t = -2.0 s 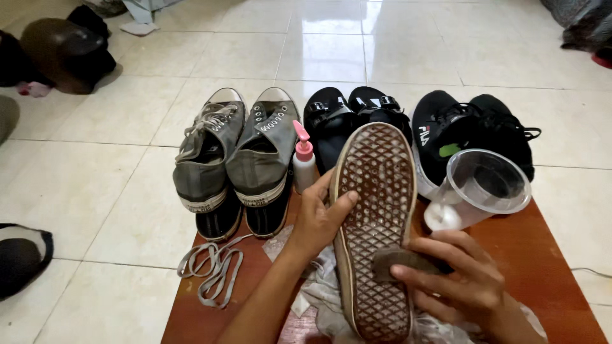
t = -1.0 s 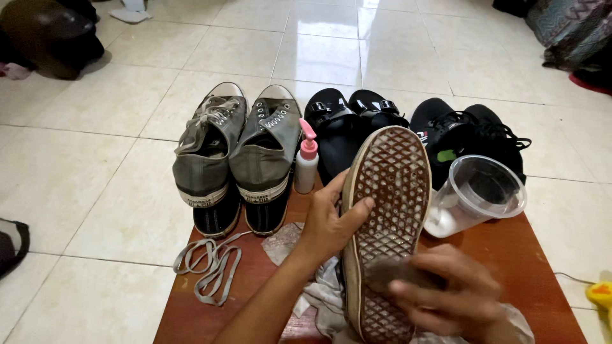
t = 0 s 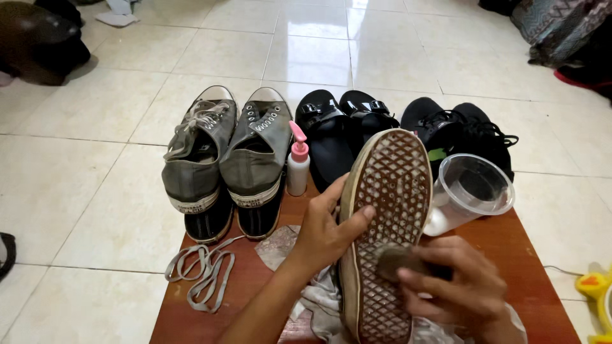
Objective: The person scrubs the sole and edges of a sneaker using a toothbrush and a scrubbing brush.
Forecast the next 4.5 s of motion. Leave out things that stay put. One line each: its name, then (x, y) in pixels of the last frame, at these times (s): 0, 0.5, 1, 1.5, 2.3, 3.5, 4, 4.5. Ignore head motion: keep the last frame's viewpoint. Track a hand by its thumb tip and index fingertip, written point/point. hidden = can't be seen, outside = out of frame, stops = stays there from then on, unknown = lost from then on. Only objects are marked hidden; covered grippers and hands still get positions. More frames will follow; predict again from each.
sneaker with brown waffle sole: (382, 236) (371, 233) (370, 233) (372, 228) (377, 231) stops
wooden scrubbing brush: (413, 267) (401, 217) (413, 209) (368, 255) (375, 258) (392, 222) (429, 195) (389, 232)
left hand: (372, 208)/(375, 179) (339, 184)/(359, 168) (340, 187)/(354, 181) (338, 187)/(352, 181) (344, 197)/(357, 185) (349, 196)/(359, 184) (352, 196)/(361, 179) (349, 197)/(360, 184)
right hand: (399, 283)/(401, 272) (383, 234)/(385, 224) (402, 225)/(409, 214) (351, 272)/(354, 262) (362, 279)/(360, 264) (379, 234)/(376, 227) (411, 203)/(429, 191) (369, 243)/(383, 233)

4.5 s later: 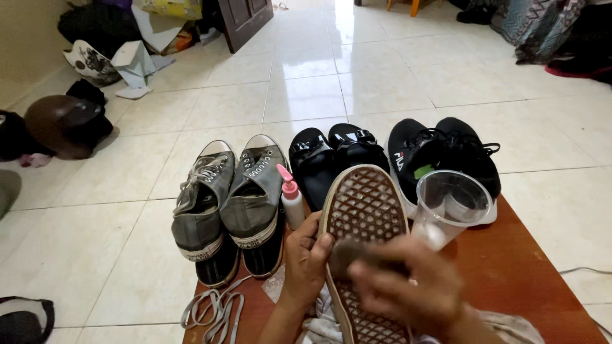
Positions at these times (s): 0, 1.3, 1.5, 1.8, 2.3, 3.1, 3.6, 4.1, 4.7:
sneaker with brown waffle sole: (365, 260) (366, 263) (365, 260) (366, 261) (364, 258) (365, 256) (367, 255) (360, 263) (359, 273)
wooden scrubbing brush: (367, 261) (375, 251) (394, 232) (414, 215) (355, 234) (354, 242) (345, 280) (347, 307) (400, 186)
left hand: (328, 232)/(341, 216) (329, 233)/(343, 216) (328, 232)/(343, 214) (331, 234)/(348, 214) (328, 229)/(345, 213) (329, 240)/(352, 231) (325, 228)/(354, 212) (322, 228)/(352, 209) (321, 237)/(357, 217)
right hand: (352, 273)/(361, 263) (362, 274)/(366, 269) (379, 243)/(390, 236) (402, 216)/(415, 205) (338, 246)/(340, 236) (339, 257)/(339, 241) (349, 310)/(325, 276) (331, 326)/(345, 318) (388, 192)/(395, 171)

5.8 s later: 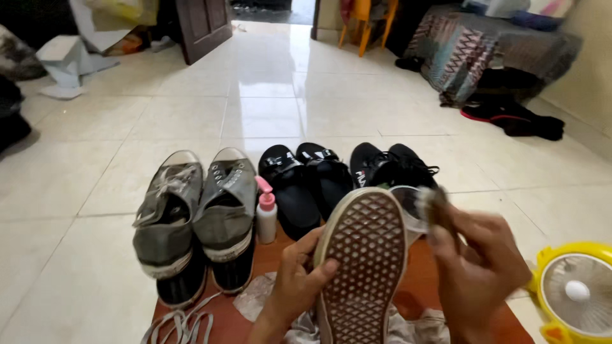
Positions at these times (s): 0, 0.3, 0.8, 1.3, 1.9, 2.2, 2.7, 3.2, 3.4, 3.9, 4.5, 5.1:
wooden scrubbing brush: (440, 218) (403, 249) (404, 272) (394, 291) (381, 312) (404, 254) (397, 238) (380, 263) (388, 218) (395, 216) (388, 223) (383, 231)
right hand: (439, 220)/(456, 204) (397, 257)/(409, 244) (395, 279)/(409, 274) (378, 297)/(398, 284) (367, 337)/(384, 311) (384, 263)/(405, 253) (377, 246)/(398, 239) (366, 266)/(381, 259) (372, 224)/(390, 212) (375, 227)/(396, 214) (368, 228)/(387, 215) (365, 239)/(383, 225)

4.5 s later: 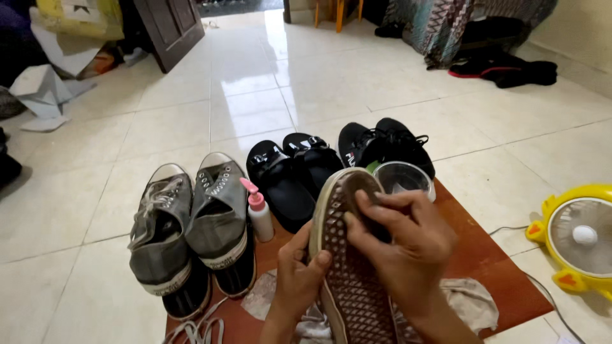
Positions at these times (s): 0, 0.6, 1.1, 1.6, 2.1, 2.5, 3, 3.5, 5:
sneaker with brown waffle sole: (352, 263) (343, 265) (347, 263) (350, 265) (353, 259) (351, 256) (352, 254) (346, 260) (339, 242)
wooden scrubbing brush: (368, 204) (364, 213) (367, 198) (364, 226) (357, 258) (349, 311) (354, 292) (374, 239) (352, 209)
left hand: (328, 248)/(331, 212) (317, 240)/(331, 209) (318, 237)/(328, 205) (323, 242)/(332, 210) (321, 238)/(333, 206) (317, 235)/(328, 204) (319, 233)/(331, 206) (317, 232)/(326, 204) (311, 235)/(314, 210)
right hand: (349, 212)/(365, 197) (348, 224)/(363, 208) (350, 208)/(366, 196) (347, 234)/(364, 223) (345, 263)/(357, 255) (339, 328)/(347, 307) (342, 305)/(353, 296) (360, 252)/(376, 239) (350, 218)/(357, 199)

